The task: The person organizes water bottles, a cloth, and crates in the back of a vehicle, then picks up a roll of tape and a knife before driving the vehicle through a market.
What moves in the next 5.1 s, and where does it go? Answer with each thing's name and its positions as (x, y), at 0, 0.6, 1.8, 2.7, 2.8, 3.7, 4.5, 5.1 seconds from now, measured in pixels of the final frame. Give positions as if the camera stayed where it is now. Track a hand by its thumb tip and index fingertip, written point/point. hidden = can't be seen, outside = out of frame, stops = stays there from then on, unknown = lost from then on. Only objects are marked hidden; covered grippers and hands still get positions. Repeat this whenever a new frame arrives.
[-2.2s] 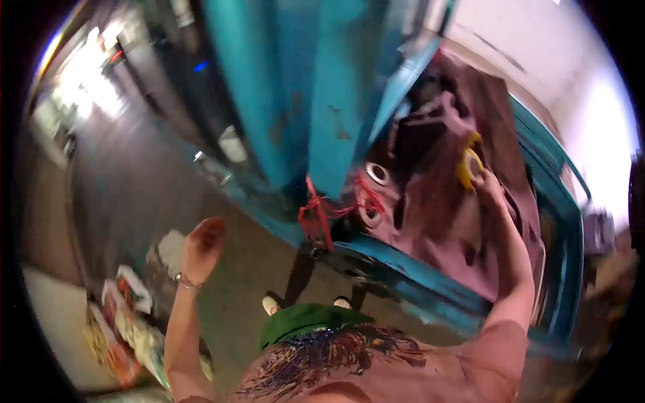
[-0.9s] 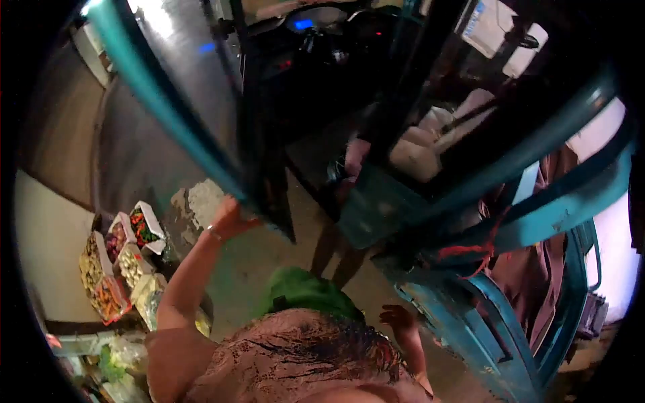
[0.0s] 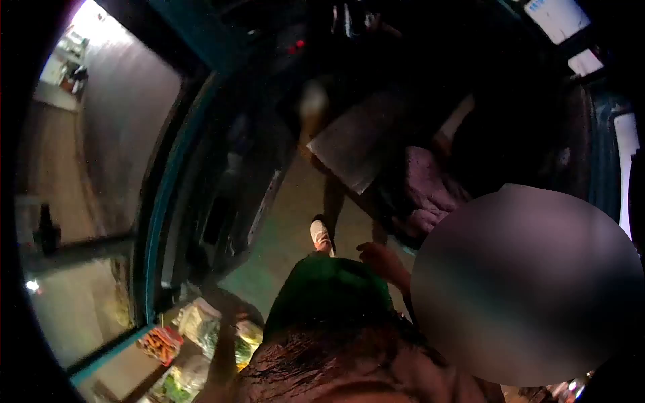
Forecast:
clear plastic sheet: (358, 141) (370, 137) (414, 115) (440, 149) (443, 152) (414, 186) stops
chrome handlebar with black grips: (353, 18) (353, 18) (353, 18) (353, 18) (353, 18) outside (313, 43) outside
left hand: (231, 303)/(236, 299) (322, 152)/(321, 138) (398, 160)/(405, 132) (352, 32)/(356, 2) (351, 32)/(355, 3) (352, 33)/(327, 8) (312, 97)/(295, 81) (340, 51)/(316, 40)
right hand: (362, 258)/(359, 252) (343, 260)/(342, 250) (429, 125)/(445, 115) (461, 167)/(481, 148) (447, 163)/(465, 141) (438, 183)/(452, 165) (474, 5)/outside outside

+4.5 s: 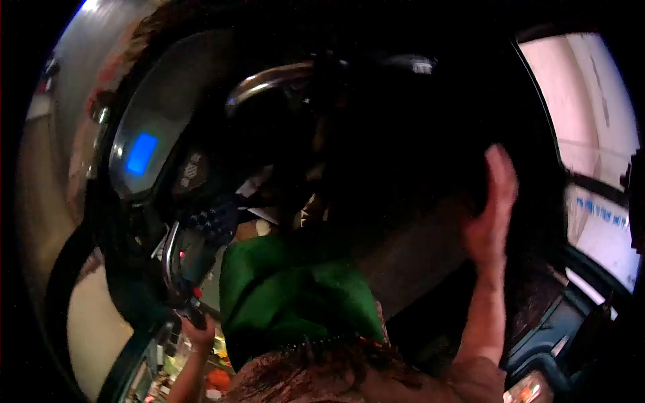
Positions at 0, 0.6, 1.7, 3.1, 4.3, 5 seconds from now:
teal cab door with window: (136, 368) (136, 368) (147, 340) (149, 247) stops
chrome handlebar with black grips: (207, 166) (200, 199) (218, 111) (194, 198) (156, 133) (129, 79)
left hand: (202, 317)/(186, 309) (205, 312)/(183, 314) (191, 329)/(179, 334) (195, 305)/(175, 309) (151, 227)/(131, 229) (119, 147)/(111, 148)
right hand: (457, 206)/(478, 171) (365, 73)/(359, 29) (336, 67)/(327, 42) (353, 58)/(329, 24) (246, 32)/(240, 16) (170, 18)/(170, 10)

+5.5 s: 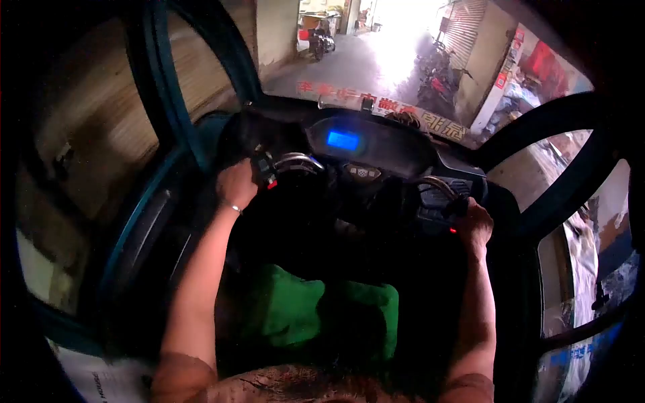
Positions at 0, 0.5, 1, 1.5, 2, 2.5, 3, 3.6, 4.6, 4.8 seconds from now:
chrome handlebar with black grips: (363, 174) (366, 168) (369, 164) (375, 169) (367, 165) (364, 166) (354, 164) (339, 167) (343, 169) (345, 170)
left hand: (248, 179)/(249, 168) (258, 178)/(253, 159) (260, 171)/(257, 149) (264, 158)/(265, 146) (260, 148)/(257, 145) (247, 158)/(256, 139) (250, 156)/(253, 145) (252, 154)/(253, 147) (258, 159)/(254, 152) (255, 160)/(253, 151)
right hand: (467, 210)/(467, 207) (456, 198)/(462, 192) (467, 203)/(468, 198) (466, 214)/(471, 203) (457, 213)/(463, 203) (454, 209)/(459, 202) (445, 207)/(453, 201) (434, 213)/(439, 207) stops

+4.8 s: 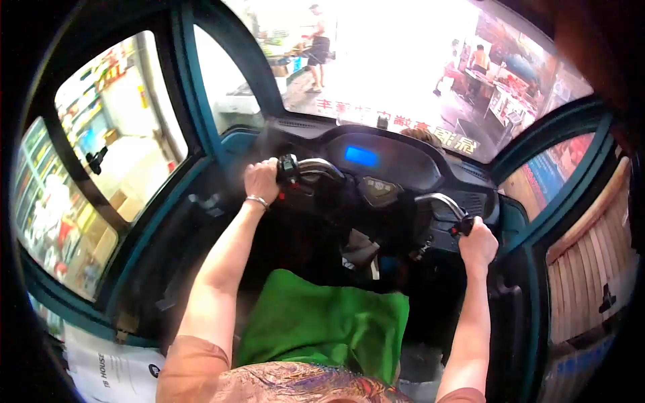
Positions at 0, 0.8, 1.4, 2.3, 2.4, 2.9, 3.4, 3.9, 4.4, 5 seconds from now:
chrome handlebar with black grips: (379, 189) (393, 194) (388, 192) (392, 191) (392, 192) (390, 190) (391, 190) (393, 189) (396, 191) (403, 196)
left hand: (277, 176)/(276, 166) (284, 192)/(282, 178) (282, 186)/(280, 172) (281, 181)/(282, 169) (280, 179)/(283, 168) (279, 179)/(282, 168) (281, 180)/(283, 170) (282, 175)/(284, 169) (287, 171)/(287, 162) (289, 162)/(292, 145)
right hand: (470, 232)/(477, 228) (472, 222)/(476, 219) (469, 221)/(473, 218) (472, 226)/(475, 222) (471, 229)/(474, 224) (471, 227)/(474, 223) (472, 229)/(474, 222) (469, 228)/(473, 223) (470, 230)/(473, 228) (466, 245)/(471, 242)

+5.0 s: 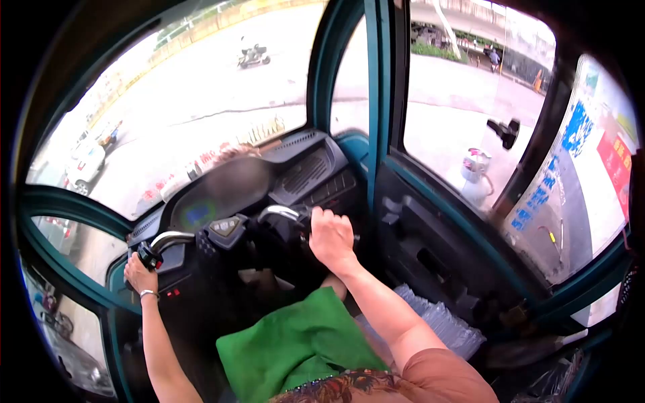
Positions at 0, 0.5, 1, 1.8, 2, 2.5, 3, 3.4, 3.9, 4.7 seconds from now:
chrome handlebar with black grips: (228, 231) (223, 233) (228, 232) (220, 231) (222, 234) (222, 235) (222, 232) (222, 230) (219, 231) (214, 234)
left hand: (148, 268)/(138, 256) (147, 269)/(138, 254) (146, 262)/(138, 247) (144, 262)/(136, 248) (148, 258)/(138, 248) (144, 272)/(142, 262) (145, 263)/(138, 247) (146, 261)/(137, 242) (144, 262)/(139, 247) (147, 275)/(141, 264)
right hand: (319, 226)/(320, 219) (316, 236)/(319, 227) (317, 242)/(322, 233) (316, 241)/(319, 231) (318, 245)/(322, 235) (321, 228)/(327, 218) (316, 244)/(319, 234) (314, 246)/(318, 237) (312, 241)/(316, 231) (314, 223)/(316, 215)

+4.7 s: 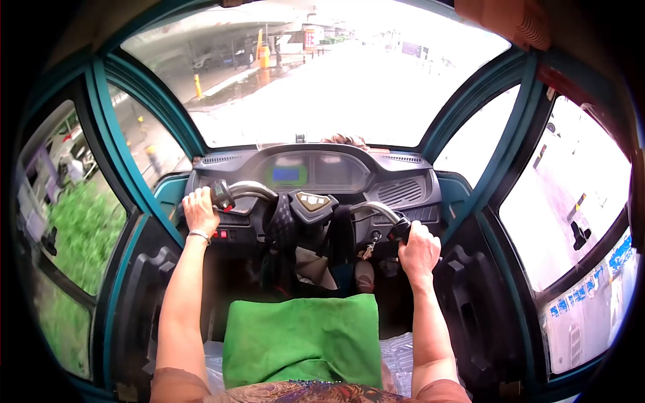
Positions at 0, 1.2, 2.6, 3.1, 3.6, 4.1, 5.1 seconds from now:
left hand: (208, 205)/(208, 192) (210, 217)/(206, 204) (209, 220)/(206, 208) (209, 215)/(206, 205) (209, 211)/(206, 199) (211, 206)/(208, 192) (212, 196)/(213, 181)
right hand: (406, 239)/(414, 234) (408, 227)/(415, 220) (409, 223)/(415, 217) (410, 225)/(415, 219) (407, 230)/(415, 225) (408, 237)/(414, 232) (401, 250)/(411, 243)

